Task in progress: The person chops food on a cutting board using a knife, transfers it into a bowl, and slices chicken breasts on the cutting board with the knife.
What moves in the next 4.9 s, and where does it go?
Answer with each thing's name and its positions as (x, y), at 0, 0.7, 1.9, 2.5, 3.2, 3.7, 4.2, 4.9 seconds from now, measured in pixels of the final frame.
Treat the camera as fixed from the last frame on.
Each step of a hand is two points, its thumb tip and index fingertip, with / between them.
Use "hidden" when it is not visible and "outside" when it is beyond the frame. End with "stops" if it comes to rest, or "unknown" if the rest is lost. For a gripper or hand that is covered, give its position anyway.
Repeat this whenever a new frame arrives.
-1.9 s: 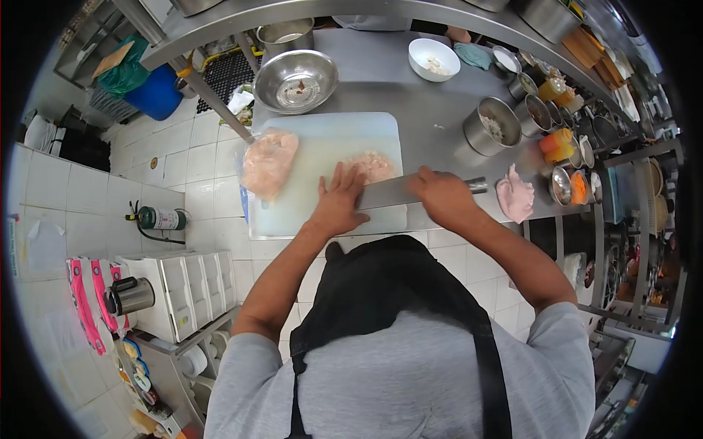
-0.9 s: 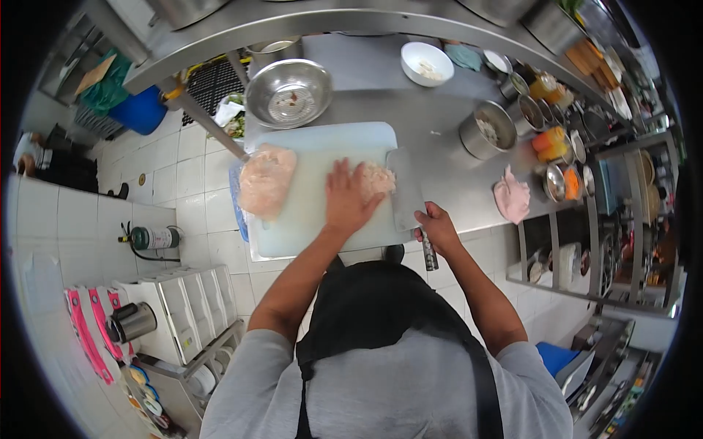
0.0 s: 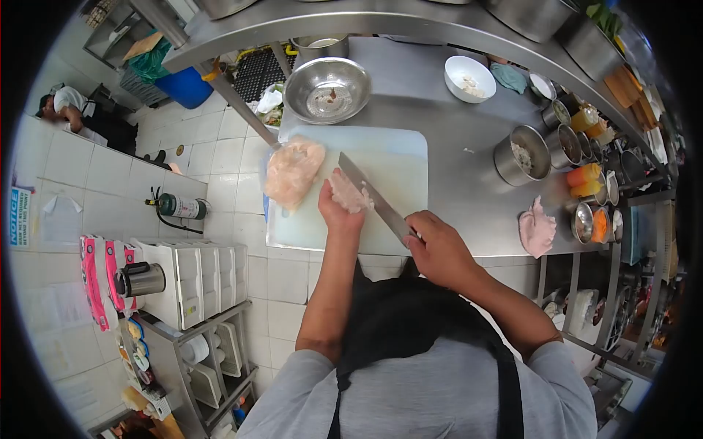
steel cleaver: (377, 201) (518, 193) (557, 190) (549, 218) (462, 217) (427, 207) (418, 200) (411, 183)
pile of diced chicken: (348, 192) (473, 150) (521, 155) stops
left hand: (326, 180)/(337, 167) (466, 126)/(481, 122) (551, 145)/(550, 143) (473, 149)/(469, 146) (328, 192)/(326, 185) (332, 194)/(332, 190) (341, 193)/(343, 188) (525, 164)/(529, 148)
right hand: (411, 238)/(410, 225) (539, 219)/(536, 214) (566, 201)/(565, 200) (557, 242)/(557, 237) (482, 238)/(480, 233) (440, 225)/(441, 222) (438, 226)/(436, 214) (437, 221)/(435, 207)

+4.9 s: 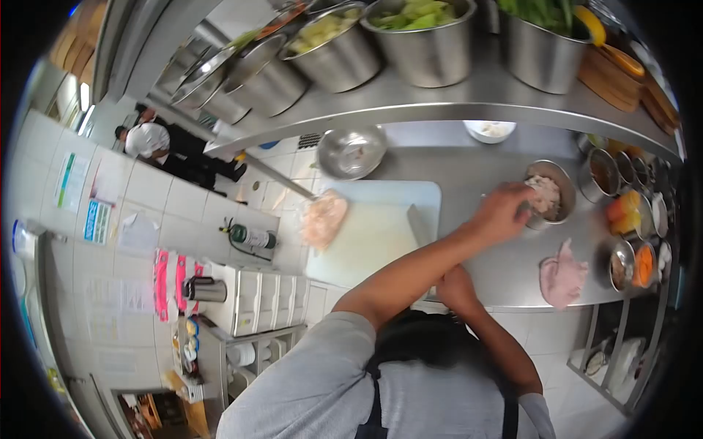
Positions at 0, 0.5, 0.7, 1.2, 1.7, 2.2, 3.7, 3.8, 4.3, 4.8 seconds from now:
steel cleaver: (421, 233) (415, 235) (401, 234) (407, 246) (407, 246) (407, 246) (408, 237) stops
pink cloth: (562, 275) (562, 275) (562, 275) (561, 272) (469, 170) (578, 314) (548, 281) stops
plastic bag of raw chicken: (323, 219) (323, 219) (326, 216) (326, 217) (325, 216) (323, 217) (332, 214) (332, 215) (337, 216) (321, 224)
left hand: (522, 210)/(526, 192) (319, 220)/(315, 212) (318, 222)/(314, 214) (317, 222)/(321, 215) (318, 222)/(320, 215) (315, 218)/(319, 211) (333, 232)/(342, 218) (336, 233)/(345, 219) (341, 234)/(346, 228) (317, 229)/(320, 219)
right hand: (433, 270)/(435, 256) (428, 271)/(428, 258) (411, 265)/(415, 256) (543, 267)/(559, 258) (478, 186)/(476, 166) (576, 298)/(579, 299) (419, 278)/(415, 259) stops

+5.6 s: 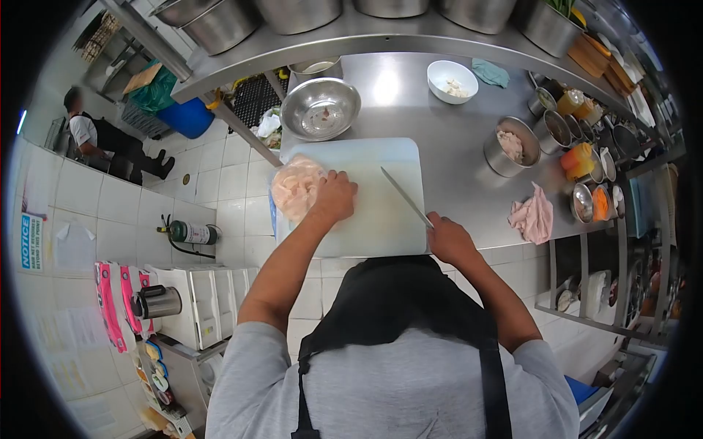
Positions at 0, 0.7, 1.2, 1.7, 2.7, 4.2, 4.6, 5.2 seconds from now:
steel cleaver: (409, 200) (410, 205) (409, 219) (395, 199) (406, 223) (400, 205) (398, 197) (406, 208)
raw chicken piece: hidden (389, 213) (394, 218) (393, 215) (384, 203) (380, 211) (394, 188) (394, 188)
left hand: (347, 201)/(351, 194) (380, 209)/(383, 204) (387, 216)/(393, 210) (385, 218)/(388, 211) (383, 223)/(391, 217) (370, 227)/(376, 216) (346, 205)/(349, 200) (368, 215)/(373, 207)
right hand: (431, 232)/(433, 221) (438, 234)/(440, 227) (445, 253)/(443, 244) (429, 232)/(428, 224) (444, 251)/(438, 238) (433, 236)/(432, 227) (426, 225)/(429, 218) (434, 238)/(437, 233)

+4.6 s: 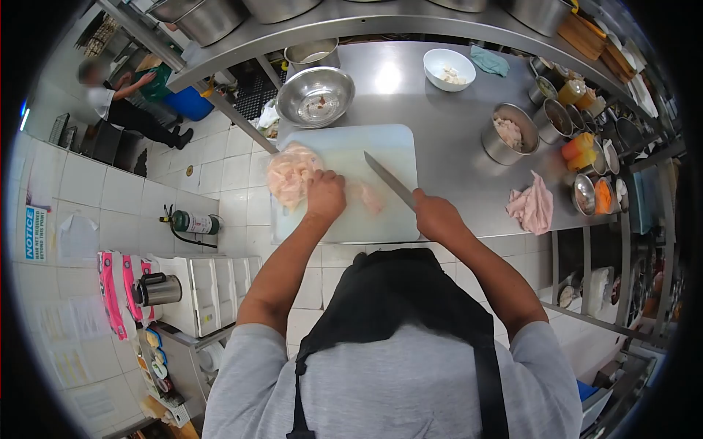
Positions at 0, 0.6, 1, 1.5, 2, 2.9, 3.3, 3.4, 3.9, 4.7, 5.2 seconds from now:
steel cleaver: (392, 183) (400, 193) (401, 207) (394, 204) (390, 205) (393, 196) (383, 192) (384, 191) (380, 196) (392, 189) (392, 189)
raw chicken piece: hidden hidden hidden hidden hidden hidden hidden hidden hidden (308, 180) (364, 200)
left hand: (339, 191)/(342, 186) (361, 201)/(366, 193) (376, 203)/(379, 196) (375, 204)/(377, 200) (338, 190)/(338, 179) (367, 200)/(371, 195) (369, 201)/(373, 197) (368, 201)/(371, 198) (349, 205)/(352, 192) (319, 190)/(307, 188) (355, 212)/(357, 200)
right hand: (418, 210)/(421, 203) (426, 223)/(429, 218) (431, 238)/(432, 229) (430, 233)/(425, 224) (424, 233)/(421, 224) (428, 227)/(427, 220) (421, 219)/(417, 212) (425, 218)/(420, 210) (417, 223)/(415, 215) (421, 216)/(424, 209) (421, 216)/(423, 210)

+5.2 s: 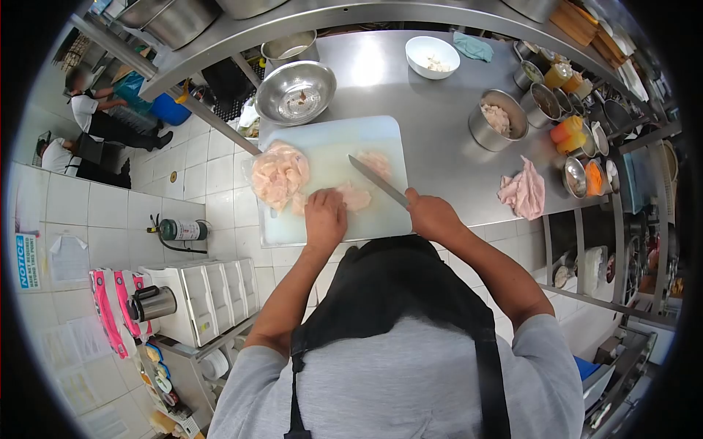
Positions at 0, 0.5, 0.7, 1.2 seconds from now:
left hand: (345, 210)/(345, 197) (346, 203)/(351, 193) (352, 205)/(357, 199) (356, 193)/(353, 186)

